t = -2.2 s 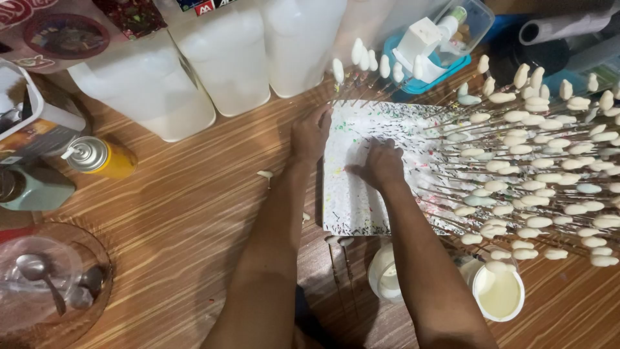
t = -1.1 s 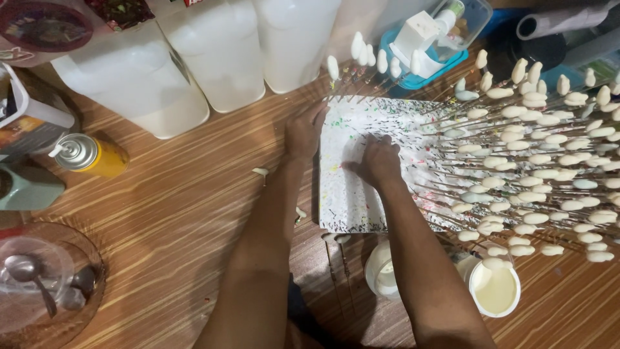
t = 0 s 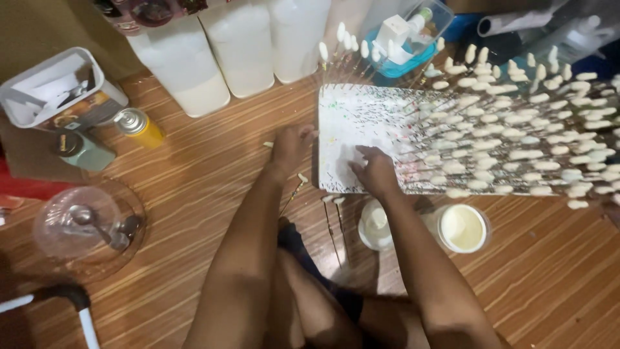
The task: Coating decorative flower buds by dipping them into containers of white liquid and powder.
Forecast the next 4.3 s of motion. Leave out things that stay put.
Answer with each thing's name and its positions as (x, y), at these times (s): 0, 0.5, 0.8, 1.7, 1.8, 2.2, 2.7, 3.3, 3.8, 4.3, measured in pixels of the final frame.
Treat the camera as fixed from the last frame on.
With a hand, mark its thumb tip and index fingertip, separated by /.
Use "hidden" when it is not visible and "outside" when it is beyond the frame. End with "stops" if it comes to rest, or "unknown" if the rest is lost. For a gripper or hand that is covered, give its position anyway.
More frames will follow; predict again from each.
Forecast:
thin stem with white flower bud: (270, 153) (270, 153) (272, 168) (376, 181) (404, 190) (529, 251) (519, 249) (475, 239) (473, 238) (480, 240)
left hand: (315, 135)/(315, 129) (269, 155)/(273, 154) (266, 167)/(264, 169) (384, 175)/(380, 173) (409, 193)/(407, 188) (386, 217)/(381, 207) (387, 216)/(387, 207) (406, 215)/(398, 212) (428, 233)/(419, 243) (432, 242)/(427, 250)
right hand: (354, 166)/(358, 149) (355, 199)/(355, 188) (347, 194)/(346, 183) (381, 204)/(382, 191) (420, 220)/(419, 209) (577, 282)/(564, 268) (563, 270)/(550, 266) (489, 242)/(484, 246) (486, 242)/(483, 247) (501, 243)/(493, 251)

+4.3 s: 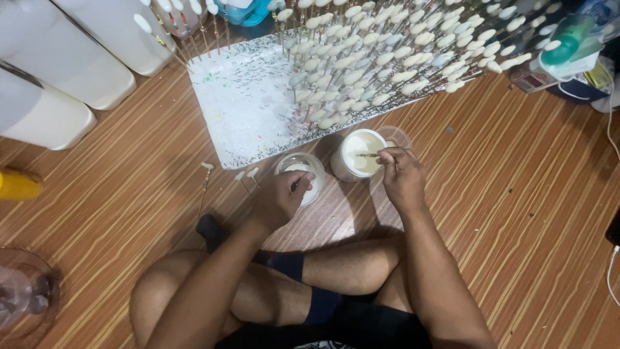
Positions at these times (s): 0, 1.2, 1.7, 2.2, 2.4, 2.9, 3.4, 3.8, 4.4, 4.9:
thin stem with white flower bud: (378, 156) (379, 170) (385, 160) (378, 165) (386, 160) (388, 162) (380, 167) (386, 161) (386, 162) (380, 167)
left hand: (309, 178)/(312, 187) (381, 168)/(384, 170) (367, 186)/(362, 178) (357, 201)/(358, 172) (356, 202)/(358, 172) (354, 200)/(357, 172) (356, 198)/(359, 173) (355, 197)/(358, 173) (357, 197)/(358, 170) (305, 201)/(302, 169)
right hand: (383, 152)/(381, 162) (390, 193)/(391, 178) (391, 179)/(384, 159) (386, 179)/(376, 167) (394, 179)/(385, 164) (394, 182)/(388, 166) (387, 181)/(379, 168) (392, 179)/(385, 163) (394, 178)/(387, 161) (387, 180)/(383, 169)

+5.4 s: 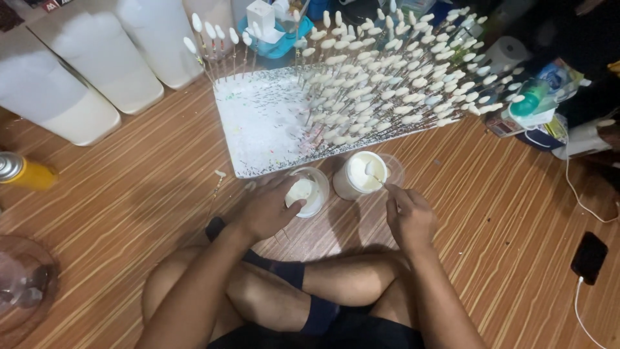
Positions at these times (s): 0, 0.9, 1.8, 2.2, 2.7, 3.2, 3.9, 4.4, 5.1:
thin stem with white flower bud: (384, 184) (378, 197) (321, 204) (318, 207) (317, 207) (318, 208) (336, 205) stops
left hand: (304, 204)/(300, 177) (298, 208)/(294, 179) (287, 206)/(282, 189) (286, 204)/(282, 191) (287, 204)/(282, 192) (286, 202)/(281, 191) (277, 195)/(277, 185) (280, 198)/(278, 184) (280, 199)/(278, 186)
right hand: (395, 197)/(389, 187) (383, 210)/(377, 196) (329, 211)/(323, 205) (323, 209)/(318, 207) (320, 210)/(319, 208) (323, 214)/(319, 206) (342, 214)/(339, 206) (338, 212)/(331, 204) (338, 215)/(330, 206)

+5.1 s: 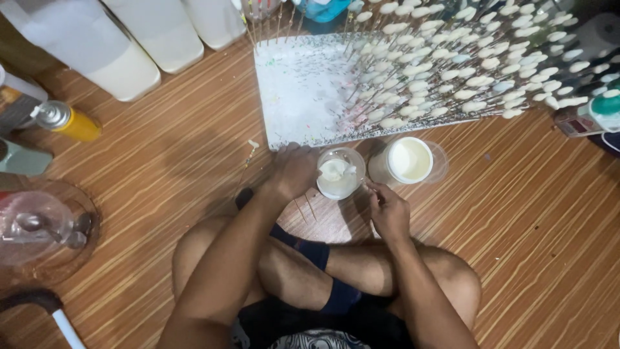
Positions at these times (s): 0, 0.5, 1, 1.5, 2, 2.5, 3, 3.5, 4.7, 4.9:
thin stem with white flower bud: (368, 184) (371, 178) (377, 183) (369, 181) (372, 182) (367, 155) (278, 26) (260, 14) (258, 25) (258, 25)
left hand: (315, 172)/(314, 158) (313, 171)/(315, 154) (310, 170)/(314, 154) (308, 167)/(309, 153) (301, 168)/(301, 146) (262, 109)/(252, 89) (266, 81)/(254, 65) stops
right hand: (373, 195)/(367, 185) (376, 188)/(372, 181) (379, 193)/(378, 185) (374, 193)/(371, 184) (377, 192)/(373, 182) (366, 168)/(367, 154) (268, 32)/(272, 25) (256, 22)/(255, 16) (254, 32)/(255, 28) (255, 33)/(255, 29)

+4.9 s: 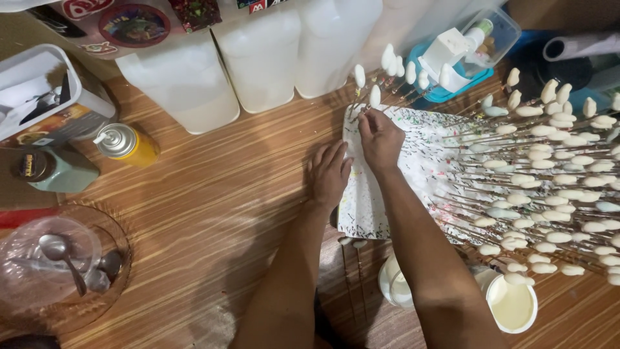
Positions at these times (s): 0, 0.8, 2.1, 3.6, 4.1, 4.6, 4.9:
thin stem with white flower bud: (360, 271) (360, 271) (360, 271) (356, 263) outside (570, 334) (536, 322)
left hand: (350, 160)/(347, 143) (351, 159)/(346, 143) (365, 177)/(366, 161) (359, 278)/(360, 264) outside/(498, 335) outside/(515, 331) outside/(515, 330)
right hand: (362, 118)/(365, 114) (359, 121)/(364, 114) (423, 240)/(430, 227) (364, 295)/(370, 281) outside outside outside

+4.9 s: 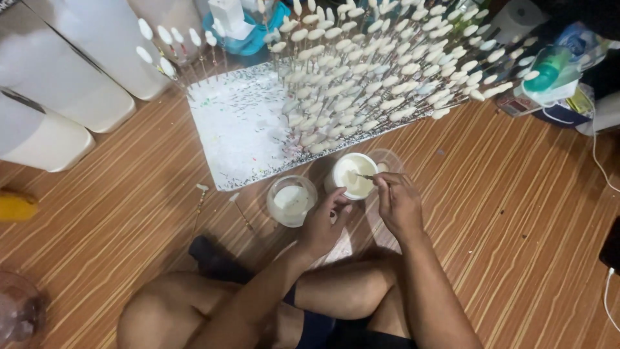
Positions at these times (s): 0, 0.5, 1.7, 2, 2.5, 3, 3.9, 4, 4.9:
thin stem with white flower bud: (373, 178) (366, 180) (379, 192) (384, 204) (373, 193) (377, 188) (390, 185) (377, 189) (383, 192)
left hand: (349, 210)/(344, 189) (346, 206)/(345, 188) (361, 188)/(369, 188) (369, 188)/(372, 190) (370, 192)/(370, 189) (344, 191)/(349, 202) stops
right hand: (380, 180)/(375, 186) (367, 179)/(368, 187) (393, 198)/(385, 195) (392, 224)/(389, 208) (375, 206)/(373, 189) (381, 200)/(378, 193) (393, 198)/(391, 188) (383, 204)/(378, 193) (387, 204)/(383, 191)

